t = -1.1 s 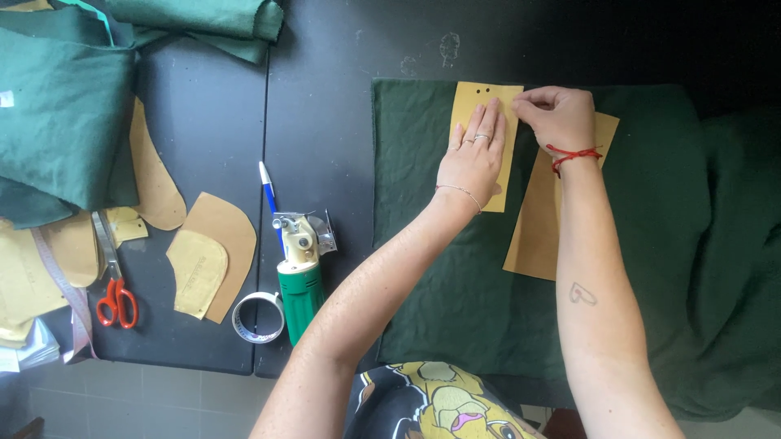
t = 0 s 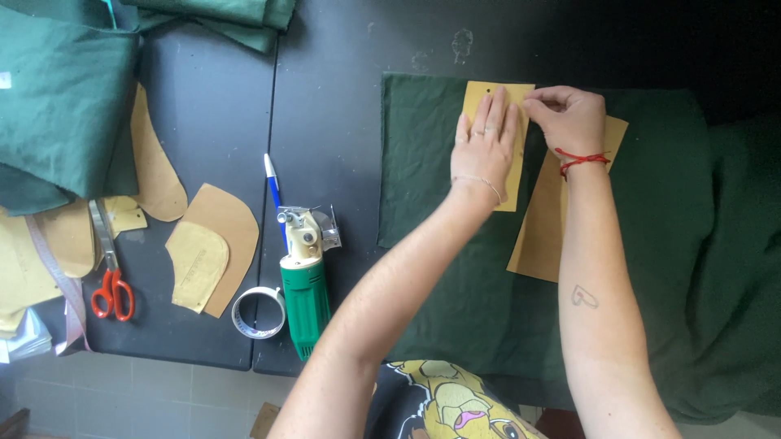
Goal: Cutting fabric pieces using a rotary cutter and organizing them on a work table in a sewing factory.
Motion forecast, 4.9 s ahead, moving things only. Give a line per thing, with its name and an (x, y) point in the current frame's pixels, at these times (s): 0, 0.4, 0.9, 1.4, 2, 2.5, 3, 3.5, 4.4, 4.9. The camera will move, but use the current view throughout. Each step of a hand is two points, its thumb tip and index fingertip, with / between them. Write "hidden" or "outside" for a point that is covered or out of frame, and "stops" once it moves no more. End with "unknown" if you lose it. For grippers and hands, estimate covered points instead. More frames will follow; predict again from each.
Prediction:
short yellow rectangular pattern card: (494, 146) (492, 146) (492, 147) (493, 147) (496, 151) (455, 257) (444, 253) (442, 252) (438, 254) (436, 254)
left hand: (498, 196)/(514, 107) (499, 198)/(520, 95) (495, 186)/(519, 93) (501, 203)/(520, 95) (508, 158)/(524, 76) (420, 239)/(408, 225) (396, 239)/(389, 234) (394, 238)/(387, 235) (391, 240)/(382, 240) (388, 239)/(380, 237)
right hand: (525, 100)/(526, 97) (545, 93)/(546, 85) (528, 121)/(528, 134) (518, 220)/(521, 227) (516, 208)/(516, 206) (505, 243)/(508, 235) (490, 234)/(491, 226) (490, 228)/(491, 221) (392, 219)/(387, 214) (421, 220)/(415, 215)

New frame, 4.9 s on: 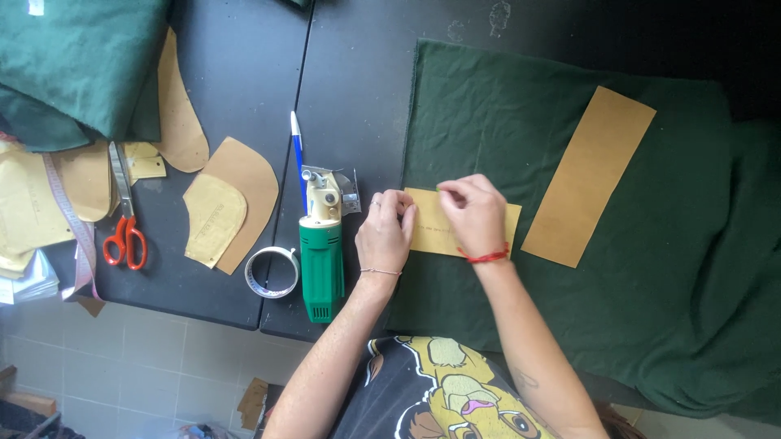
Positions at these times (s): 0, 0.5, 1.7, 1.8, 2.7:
short yellow rectangular pattern card: (459, 226) (458, 227) (420, 337) (373, 301) (331, 275)
long brown rectangular pattern card: (589, 177) (589, 177) (580, 189) (542, 222) (746, 261)
small bright green marking chalk: hidden (524, 202) (611, 285) stops
left hand: (412, 208)/(405, 205) (413, 211)/(406, 206) (364, 343)/(371, 337) (318, 337)/(321, 325) (299, 331)/(297, 320)
right hand: (446, 192)/(440, 187) (533, 209)/(534, 201) (551, 255)/(573, 240) (530, 284)/(546, 268) (700, 344)/(723, 334)

